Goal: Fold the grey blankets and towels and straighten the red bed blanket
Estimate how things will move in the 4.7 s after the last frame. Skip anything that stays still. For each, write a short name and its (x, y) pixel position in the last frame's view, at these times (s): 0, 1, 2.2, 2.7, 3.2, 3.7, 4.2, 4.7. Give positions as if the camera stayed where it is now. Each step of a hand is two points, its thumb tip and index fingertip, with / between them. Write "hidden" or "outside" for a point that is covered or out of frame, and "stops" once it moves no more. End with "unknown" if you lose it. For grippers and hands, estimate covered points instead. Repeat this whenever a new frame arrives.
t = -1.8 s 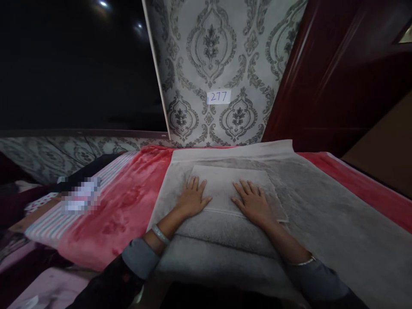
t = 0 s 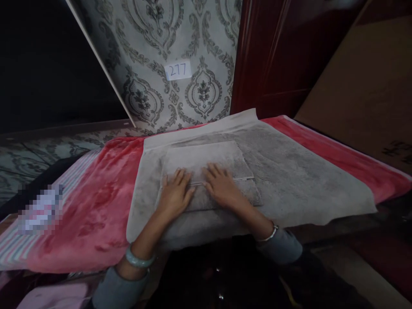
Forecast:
folded grey towel: (205, 174) (205, 176) (197, 180) (200, 179) (200, 172) (210, 181) (209, 180) (213, 185)
left hand: (191, 189)/(190, 176) (191, 166)/(192, 156) (167, 163)/(164, 158) (168, 159)/(167, 160) (163, 156)/(163, 154) (177, 179)/(172, 173) (182, 189)/(166, 179) (194, 205)/(178, 190)
right hand: (205, 183)/(202, 170) (223, 155)/(218, 147) (222, 155)/(225, 148) (233, 156)/(234, 152) (232, 135)/(232, 132) (236, 151)/(236, 150) unknown

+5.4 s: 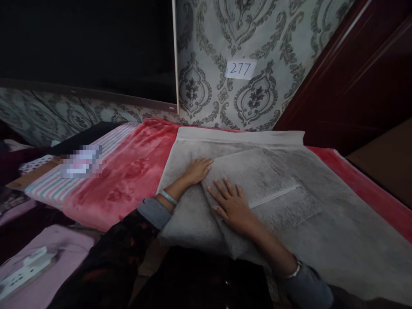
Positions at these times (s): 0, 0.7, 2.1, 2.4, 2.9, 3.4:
folded grey towel: (259, 194) (244, 192) stops
left hand: (210, 168)/(214, 162) (211, 164)/(212, 153) (218, 175)/(222, 164) (210, 161)/(207, 154) (206, 157)/(204, 152) (206, 158)/(205, 152)
right hand: (213, 206)/(207, 189) (247, 188)/(246, 170) (304, 220)/(315, 208) (312, 221)/(312, 211) (298, 216)/(296, 209) (294, 214)/(292, 205)

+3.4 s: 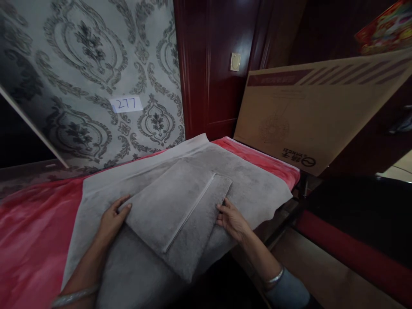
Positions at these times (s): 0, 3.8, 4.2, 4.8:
folded grey towel: (179, 213) (194, 193) (304, 182) outside
right hand: (215, 206)/(216, 198) (229, 179)/(228, 176) outside/(408, 167) outside

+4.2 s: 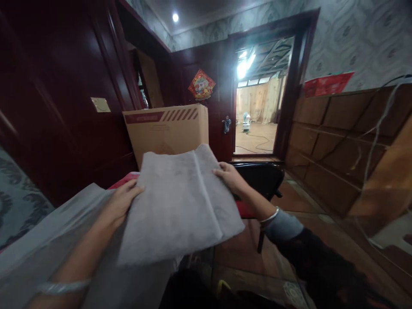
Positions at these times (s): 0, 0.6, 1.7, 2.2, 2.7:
folded grey towel: (179, 204) (245, 175) (242, 176) stops
right hand: (211, 172)/(212, 169) (268, 155)/(268, 158) (242, 171)/(240, 158) (247, 175)/(244, 158) (251, 174)/(249, 158)

